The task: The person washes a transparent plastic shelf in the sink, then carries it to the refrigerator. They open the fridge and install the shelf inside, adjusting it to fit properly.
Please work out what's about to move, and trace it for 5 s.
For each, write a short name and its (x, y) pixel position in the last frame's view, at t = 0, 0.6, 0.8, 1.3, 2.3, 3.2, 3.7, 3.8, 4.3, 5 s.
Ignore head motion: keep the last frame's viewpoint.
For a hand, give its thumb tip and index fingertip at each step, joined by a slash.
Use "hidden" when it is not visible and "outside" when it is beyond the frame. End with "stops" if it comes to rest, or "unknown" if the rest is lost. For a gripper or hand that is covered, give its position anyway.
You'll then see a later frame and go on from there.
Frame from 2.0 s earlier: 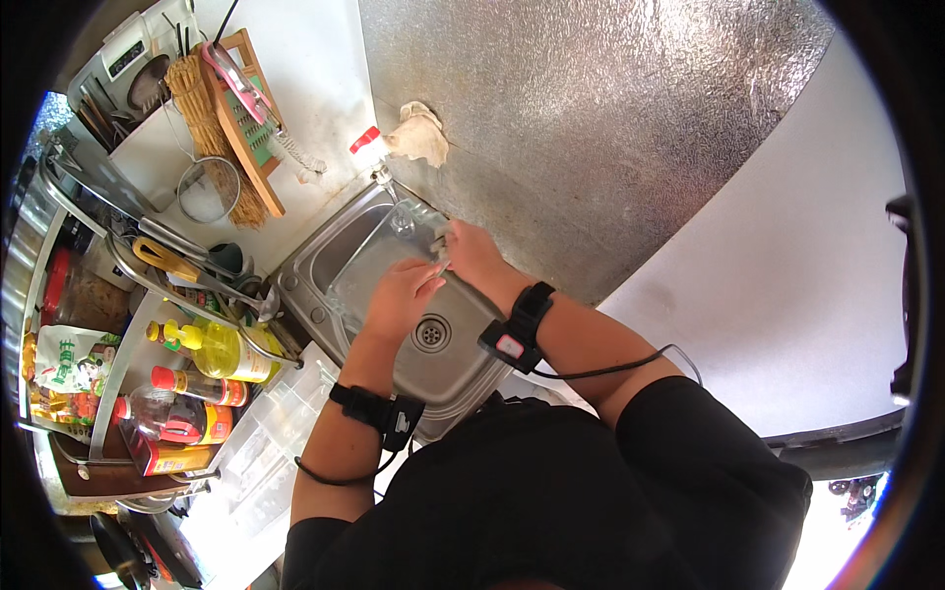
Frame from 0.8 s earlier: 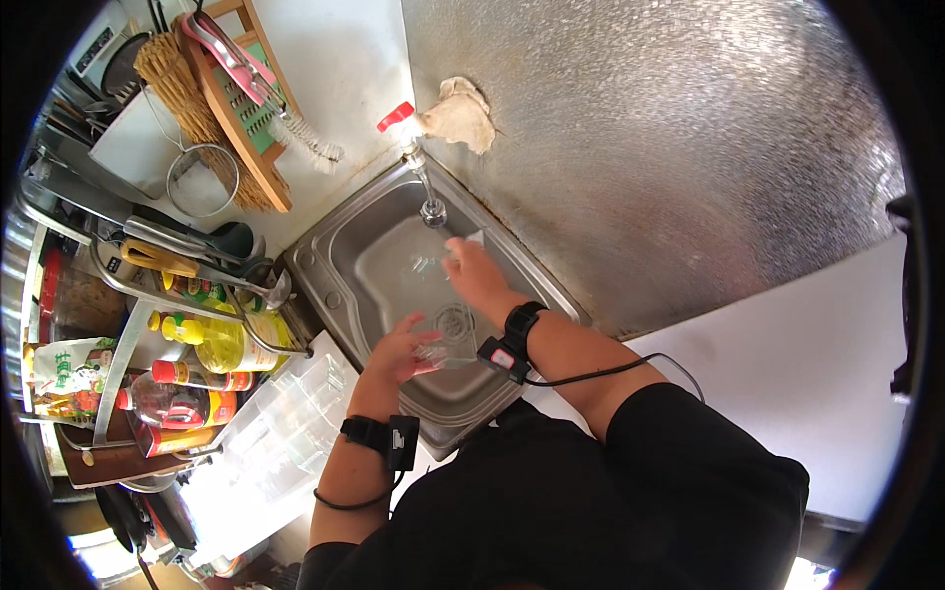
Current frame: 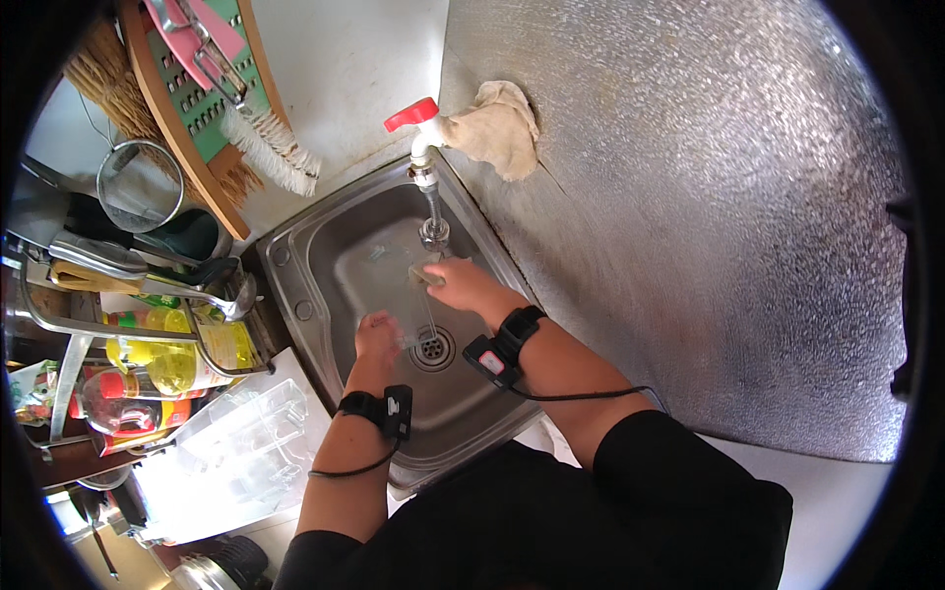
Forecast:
clear plastic fridge shelf: (399, 295) (435, 267) (434, 269) (428, 261) (413, 267) (439, 295) (433, 288) (416, 261) (406, 240) (423, 273)
left hand: (391, 320)/(385, 312) (427, 294)/(426, 291) (429, 291)/(430, 286) (424, 286)/(425, 283) (414, 288)/(408, 277) (427, 302)/(436, 304) (410, 276)/(410, 274) (418, 267)/(426, 263) (403, 243)/(409, 238) (393, 266)/(400, 268)
right hand: (426, 280)/(427, 269) (369, 140)/(371, 128) (364, 138)/(379, 139) (466, 268)/(477, 255) (456, 261)/(457, 257) (456, 309)/(456, 286) (449, 295)/(455, 259) (440, 290)/(447, 254) (435, 252)/(439, 220) (465, 308)/(461, 302)

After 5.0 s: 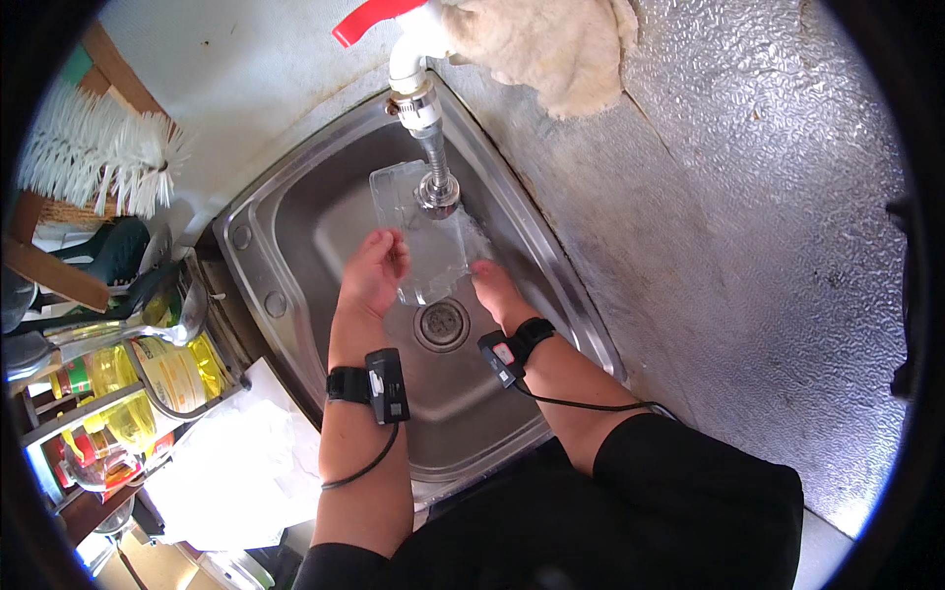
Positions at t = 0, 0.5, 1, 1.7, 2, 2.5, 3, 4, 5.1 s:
clear plastic fridge shelf: (425, 233) (444, 256) (432, 269) (360, 289) (341, 304) (336, 314) (366, 356) (375, 322) (398, 389)
small grey dishcloth: hidden hidden hidden (401, 259) (426, 212) (414, 280) (266, 214) (261, 233) (261, 233)
left hand: (385, 232)/(394, 234) (422, 251)/(431, 255) (418, 261)/(427, 258) (344, 287)/(352, 285) (324, 309)/(332, 306) (322, 323)/(330, 320) (356, 355)/(358, 348) (337, 341)/(345, 346) (423, 382)/(409, 345)
right hand: (480, 271)/(474, 263) (465, 129)/(464, 103) (371, 37)/(374, 18) (367, 156)/(347, 141) (438, 243)/(432, 214) (428, 280)/(423, 278) (280, 219)/(277, 204) (451, 322)/(444, 316) (431, 460)/(447, 441)

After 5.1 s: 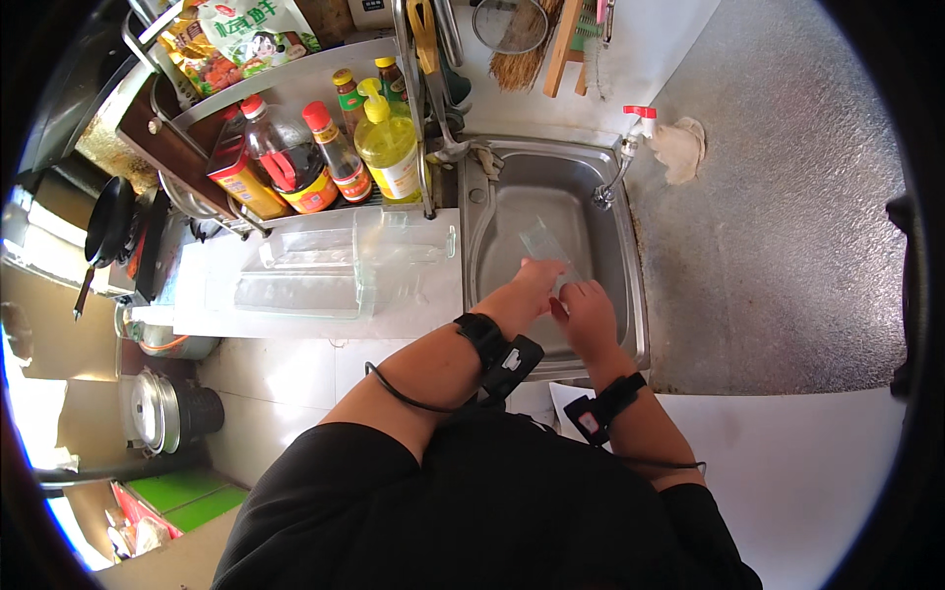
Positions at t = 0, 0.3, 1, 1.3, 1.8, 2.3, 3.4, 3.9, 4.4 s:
clear plastic fridge shelf: (549, 258) (562, 256) (584, 291) (584, 297) (595, 289) (606, 292) (654, 236) (659, 257) (618, 350)
clear plastic fridge shelf: (387, 254) (387, 254) (387, 254) (381, 259) (394, 247) (384, 234) (513, 130) (536, 138) (552, 199)
left hand: (565, 261)/(551, 256) (550, 253)/(551, 251) (350, 236)/(328, 243) (363, 248)/(353, 277) (354, 235)/(336, 249) (355, 252)/(353, 251) (481, 154)/(489, 172) (489, 143)/(484, 168) (510, 181)/(496, 173)
right hand: (548, 303)/(562, 298) (589, 298)/(601, 281) (628, 278)/(614, 298) (632, 282)/(617, 306) (645, 279)/(627, 298) (656, 284)/(642, 304) (708, 270)/(683, 283) (720, 293)/(693, 308) (671, 348)/(654, 350)

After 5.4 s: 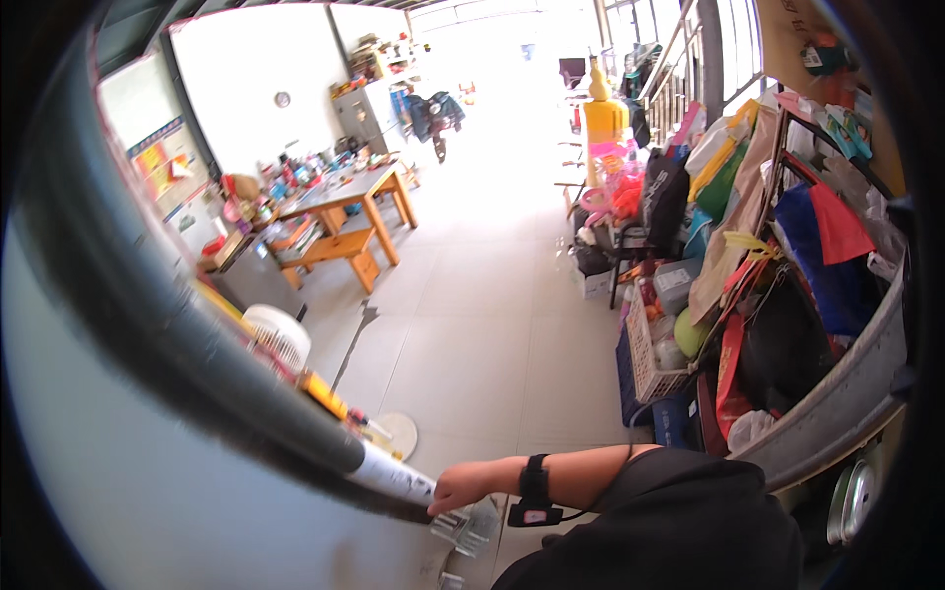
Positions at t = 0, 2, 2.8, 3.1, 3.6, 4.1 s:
clear plastic fridge shelf: (467, 525) (453, 181) (429, 157) (423, 146) (412, 140) (393, 143)
clear plastic fridge shelf: hidden (448, 189) (424, 161) (419, 151) (411, 144) (393, 145)
left hand: outside (447, 188)/(450, 192) (424, 160)/(425, 164) (419, 150)/(421, 152) (410, 143)/(411, 144) (391, 145)/(392, 146)
right hand: (431, 512)/(449, 506) (470, 168)/(470, 167) (463, 140)/(464, 142) (447, 135)/(449, 136) (445, 126)/(446, 127) (416, 121)/(417, 122)

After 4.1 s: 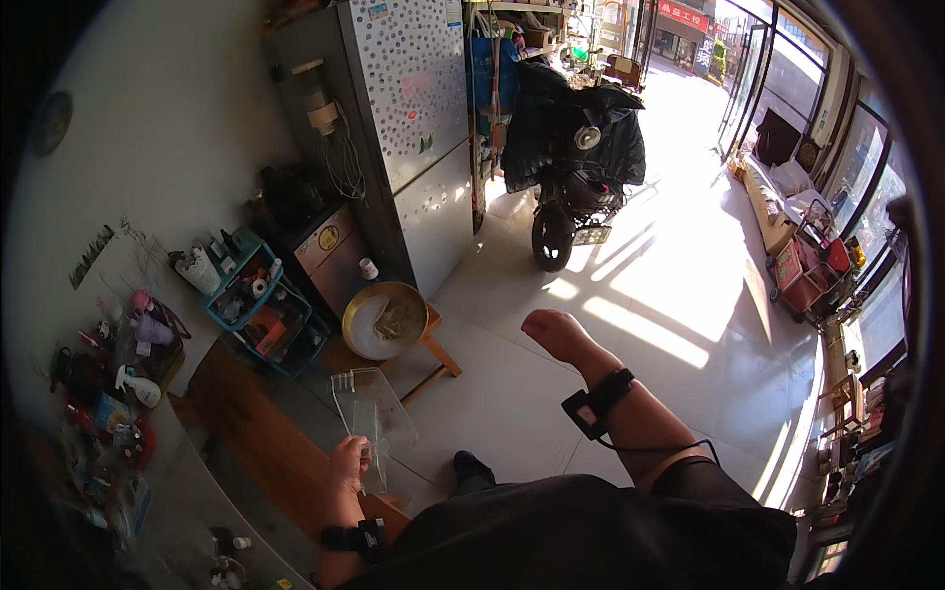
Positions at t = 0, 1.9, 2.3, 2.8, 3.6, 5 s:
clear plastic fridge shelf: (375, 413) (426, 238) (445, 201) (472, 168) (497, 127) (533, 95)
clear plastic fridge shelf: (369, 442) (409, 243) (431, 203) (460, 169) (467, 132) (505, 107)
upper refrigerator door: (413, 88) (505, 95) (517, 95) (519, 88) (523, 53) (523, 53)
left hand: (361, 438)/(365, 442) (401, 250)/(403, 254) (423, 207)/(424, 211) (453, 170)/(454, 174) (473, 125)/(471, 128) (502, 86)/(507, 104)
right hand: (527, 330)/(527, 326) (517, 176)/(522, 172) (562, 152)/(566, 157) (574, 146)/(578, 151) (522, 117)/(521, 127) (569, 89)/(562, 104)

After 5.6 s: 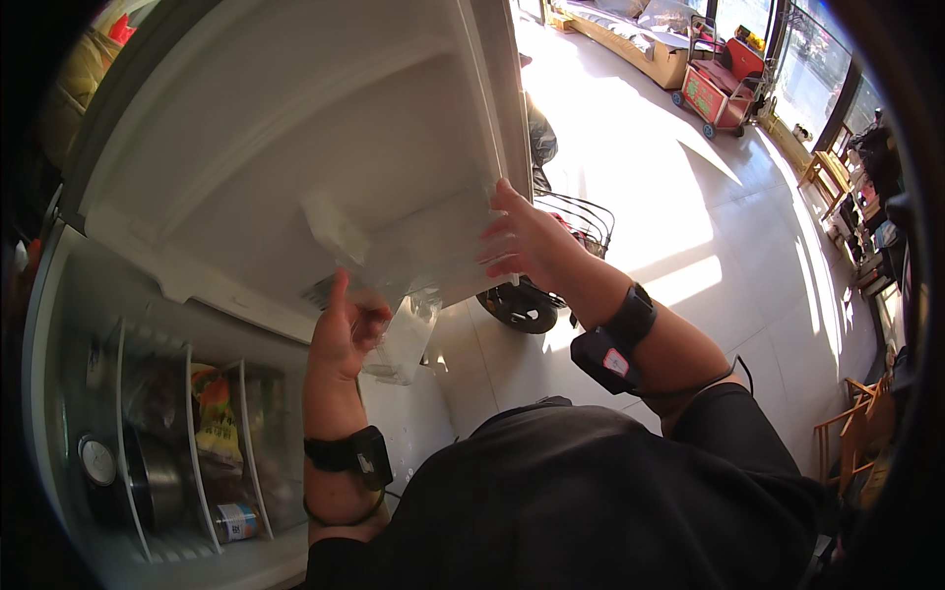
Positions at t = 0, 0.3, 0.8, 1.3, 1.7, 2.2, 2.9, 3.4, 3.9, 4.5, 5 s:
clear plastic fridge shelf: (418, 248) (418, 241) (417, 239) (411, 211) (399, 181) (391, 177) (406, 183) (398, 195) (399, 196) (395, 184) (395, 186)
clear plastic fridge shelf: (402, 336) (402, 331) (402, 324) (398, 297) (402, 268) (396, 262) (396, 271) (395, 284) (398, 285) (390, 277) (403, 269)
left hand: (335, 269)/(378, 308) (331, 266)/(374, 307) (329, 261)/(366, 304) (329, 230)/(368, 268) (330, 205)/(367, 240) (318, 199)/(366, 225) (355, 207)/(375, 230) (333, 239)/(363, 255) (332, 250)/(365, 259) (332, 234)/(356, 242) (339, 217)/(346, 225)
right hand: (500, 181)/(486, 211) (494, 183)/(482, 210) (488, 181)/(476, 210) (478, 165)/(485, 154) (461, 130)/(454, 133) (441, 117)/(436, 126) (454, 122)/(447, 131) (442, 147)/(449, 148) (445, 151)/(441, 154) (441, 136)/(442, 132) (438, 130)/(439, 132)

